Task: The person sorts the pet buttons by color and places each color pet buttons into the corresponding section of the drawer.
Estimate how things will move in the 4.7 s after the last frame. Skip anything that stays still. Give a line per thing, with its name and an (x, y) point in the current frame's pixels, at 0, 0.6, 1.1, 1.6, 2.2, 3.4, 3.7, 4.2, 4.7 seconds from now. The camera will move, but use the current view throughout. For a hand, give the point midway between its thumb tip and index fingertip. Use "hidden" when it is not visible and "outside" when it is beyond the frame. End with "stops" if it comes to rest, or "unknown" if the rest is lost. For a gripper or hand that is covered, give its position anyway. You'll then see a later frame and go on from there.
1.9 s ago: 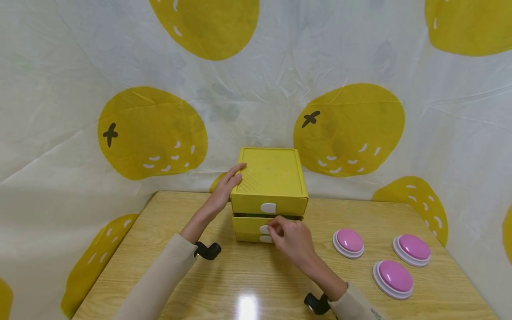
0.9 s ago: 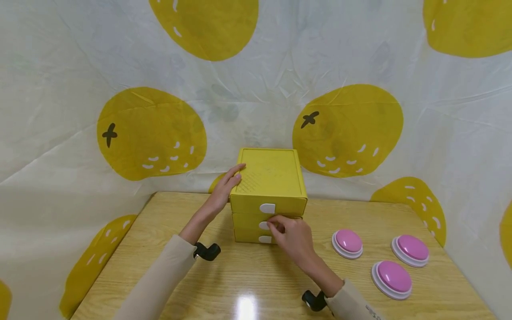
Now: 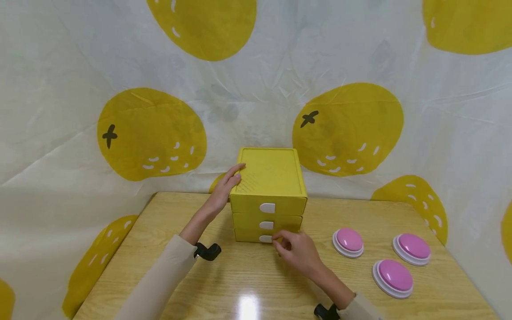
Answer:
yellow bottom drawer with white tab: (266, 236) (266, 236) (266, 236) (266, 236) (266, 236) (265, 250) (265, 254) (266, 259) (265, 263)
right hand: (278, 244) (275, 246) (276, 242) (275, 241) (275, 242) (273, 266) (274, 274) (275, 287) (276, 296)

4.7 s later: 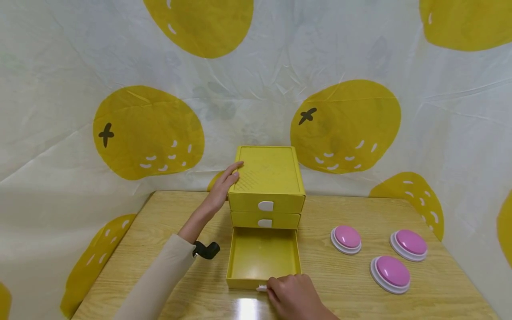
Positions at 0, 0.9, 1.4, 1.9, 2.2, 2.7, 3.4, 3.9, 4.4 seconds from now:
pink pet button with white base: (346, 238) (346, 238) (346, 238) (346, 238) (345, 238) (345, 239) (345, 239) (344, 233) (340, 226)
right hand: (275, 293) (285, 270) (322, 231) (345, 231) (348, 237) (348, 239) (347, 239) (346, 233) (342, 226)

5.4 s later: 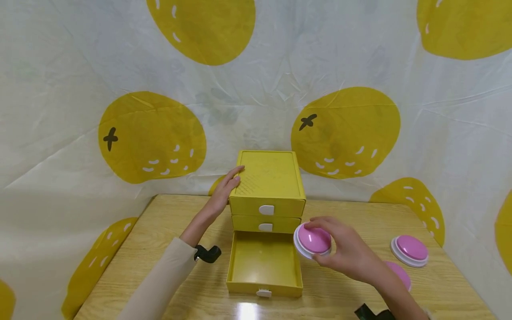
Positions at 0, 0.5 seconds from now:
pink pet button with white base: (313, 241) (291, 255)
right hand: (315, 244) (293, 260)

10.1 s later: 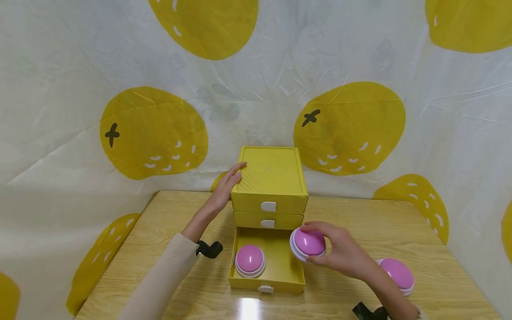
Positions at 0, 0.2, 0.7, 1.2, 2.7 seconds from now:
pink pet button with white base: (308, 244) (303, 245) (292, 248) (285, 250) (277, 249)
right hand: (310, 247) (305, 248) (294, 251) (285, 253) (277, 251)

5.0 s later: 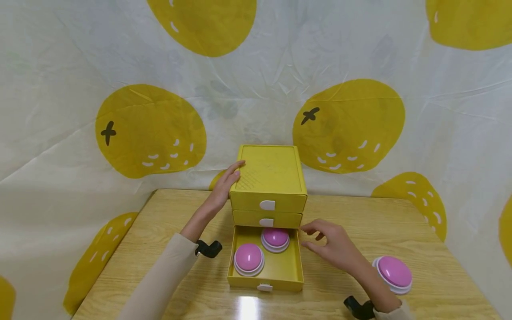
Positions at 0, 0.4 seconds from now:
right hand: (307, 240) (348, 240)

